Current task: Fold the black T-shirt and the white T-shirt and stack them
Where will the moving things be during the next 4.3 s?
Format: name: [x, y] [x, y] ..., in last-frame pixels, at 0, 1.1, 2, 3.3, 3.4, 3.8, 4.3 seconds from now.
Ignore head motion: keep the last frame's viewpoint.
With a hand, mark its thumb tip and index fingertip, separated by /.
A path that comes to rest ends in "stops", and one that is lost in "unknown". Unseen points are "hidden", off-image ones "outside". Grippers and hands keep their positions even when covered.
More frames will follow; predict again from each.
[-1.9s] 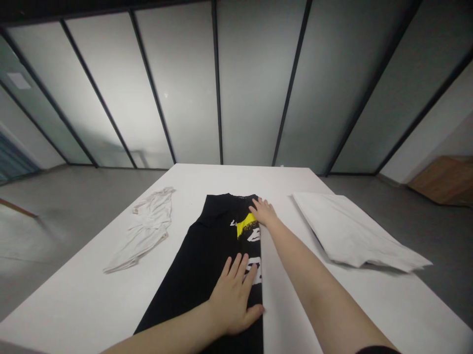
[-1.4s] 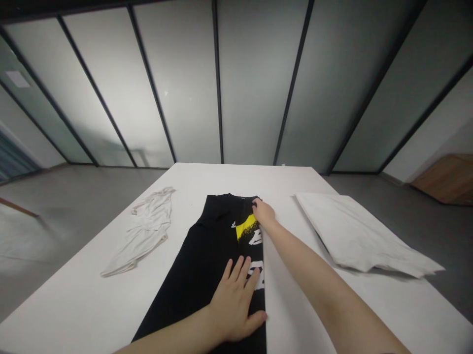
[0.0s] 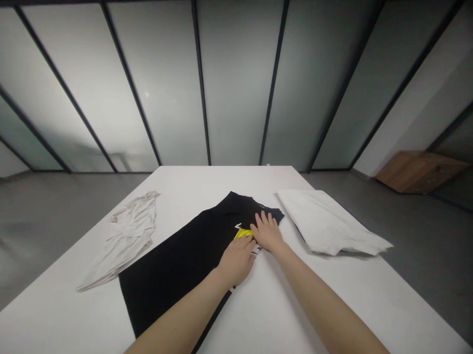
black T-shirt with yellow and white print: [208, 252] [209, 252] [209, 252] [214, 240] stops
left hand: [254, 255]/[259, 244] [240, 246]/[247, 242] [254, 264]/[250, 245] [225, 276]/[230, 250] [229, 279]/[234, 256] [229, 275]/[232, 260] [220, 269]/[221, 258]
right hand: [252, 225]/[256, 214] [253, 218]/[252, 217] [257, 211]/[265, 205] [236, 208]/[241, 199] [236, 206]/[240, 197] [238, 210]/[238, 206] [226, 243]/[228, 227]

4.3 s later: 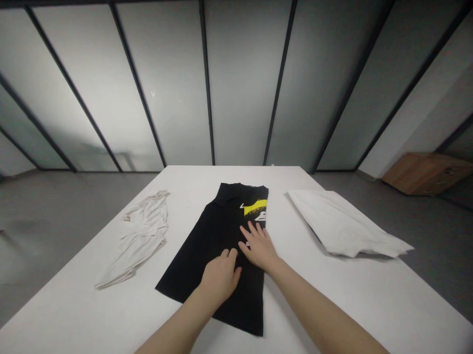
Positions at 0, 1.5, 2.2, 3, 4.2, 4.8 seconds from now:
black T-shirt with yellow and white print: [228, 238] [236, 209] [248, 224] [249, 231] [248, 243] [247, 241]
left hand: [237, 269]/[236, 258] [221, 248]/[218, 240] [227, 268]/[232, 262] [215, 242]/[217, 230] [211, 233]/[212, 224] [212, 215]/[209, 212]
right hand: [240, 243]/[241, 227] [242, 220]/[247, 211] [264, 249]/[261, 232] [230, 320]/[225, 308] outside [253, 352]/[239, 346]

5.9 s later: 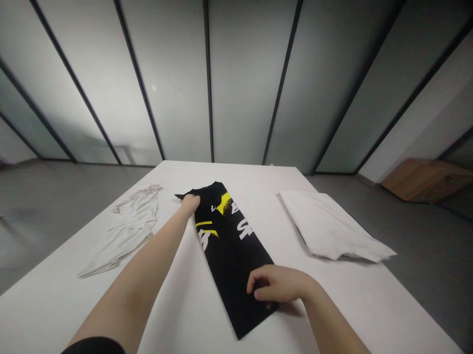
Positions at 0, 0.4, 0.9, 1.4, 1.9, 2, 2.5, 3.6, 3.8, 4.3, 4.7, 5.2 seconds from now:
black T-shirt with yellow and white print: [229, 238] [230, 237] [231, 238] [230, 237] [229, 236] [230, 237] [231, 237] [244, 226] stops
left hand: [200, 196]/[198, 197] [204, 194]/[203, 191] [224, 201]/[218, 194] [216, 205]/[212, 196] [218, 202]/[211, 196] [221, 201]/[213, 194] [206, 199]/[207, 193] [221, 220]/[220, 210] [210, 213]/[204, 205] [245, 237]/[239, 221] [235, 227]/[229, 212] [243, 232]/[238, 219]
right hand: [260, 301]/[248, 295] [263, 311]/[252, 308] [257, 310]/[252, 307] [261, 307]/[253, 304] [257, 309]/[252, 306] [257, 312]/[253, 308] [245, 274]/[251, 273] [238, 268]/[237, 247] [240, 263]/[241, 245] [248, 253]/[248, 237] [255, 248]/[261, 233] [252, 249]/[260, 232]

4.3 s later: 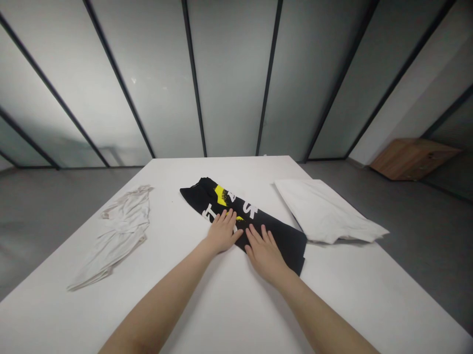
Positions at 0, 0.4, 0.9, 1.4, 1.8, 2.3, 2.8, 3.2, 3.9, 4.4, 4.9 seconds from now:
black T-shirt with yellow and white print: [242, 218] [241, 219] [241, 218] [238, 222] [238, 223] [237, 222] [238, 223] [240, 226] [242, 231] [242, 235] [246, 251]
left hand: [242, 230]/[236, 215] [232, 221]/[224, 207] [240, 226]/[235, 213] [244, 232]/[242, 216] [236, 222]/[233, 212] [234, 219]/[231, 210] [234, 216]/[230, 207] [238, 224]/[236, 218] [225, 205]/[219, 200] [224, 210]/[217, 201] [224, 220]/[213, 208]
right hand: [247, 246]/[246, 230] [253, 241]/[258, 225] [251, 242]/[257, 224] [242, 256]/[248, 235] [254, 244]/[256, 229] [252, 245]/[254, 232] [260, 240]/[258, 239] [266, 248]/[264, 250] [262, 251]/[265, 255] [267, 261]/[270, 264] [248, 254]/[250, 253]

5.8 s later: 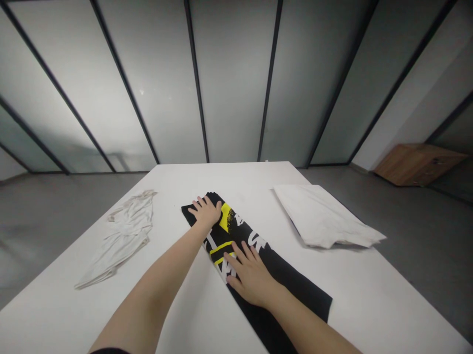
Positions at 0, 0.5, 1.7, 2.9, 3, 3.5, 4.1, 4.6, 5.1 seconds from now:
black T-shirt with yellow and white print: [242, 254] [242, 253] [225, 244] [224, 248] [223, 248] [223, 244] [221, 223] [220, 223] [217, 225]
left hand: [219, 203]/[206, 198] [218, 205]/[209, 199] [226, 212]/[224, 202] [226, 251]/[219, 232] [224, 256]/[216, 236] [226, 257]/[217, 237] [226, 260]/[218, 239] [221, 256]/[216, 246] [210, 242]/[213, 244]
right hand: [227, 278]/[224, 254] [228, 279]/[225, 255] [233, 298]/[230, 275] [231, 284]/[228, 271] [229, 277]/[229, 278] [223, 231]/[215, 226] [215, 211]/[213, 203] [214, 218]/[211, 214] [207, 310]/[200, 273]

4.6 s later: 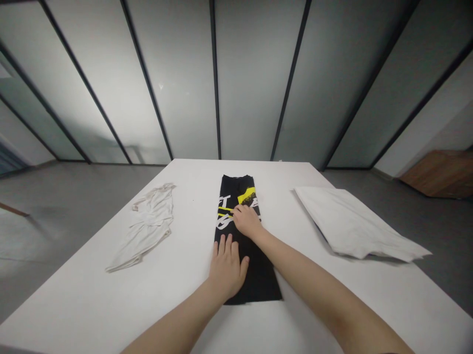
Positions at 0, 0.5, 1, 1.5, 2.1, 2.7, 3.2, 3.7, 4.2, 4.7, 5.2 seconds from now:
black T-shirt with yellow and white print: [240, 221] [239, 223] [239, 223] [241, 239] [243, 248] [244, 261] stops
left hand: [244, 255]/[237, 244] [232, 240]/[234, 242] [233, 252]/[232, 255] [238, 302]/[234, 292] [237, 273]/[238, 258] [238, 250]/[236, 246] [235, 247]/[237, 237] [226, 233]/[224, 224] [224, 220]/[224, 222] [224, 203]/[231, 204] [224, 204]/[227, 203]
right hand: [234, 216]/[231, 212] [232, 308]/[223, 269] [245, 265]/[245, 266] [256, 286]/[256, 283] [256, 264]/[250, 260] [253, 256]/[249, 251] [256, 250]/[252, 241] [261, 243]/[259, 233] [261, 229]/[259, 227] [259, 204]/[254, 206] [254, 205]/[259, 208]

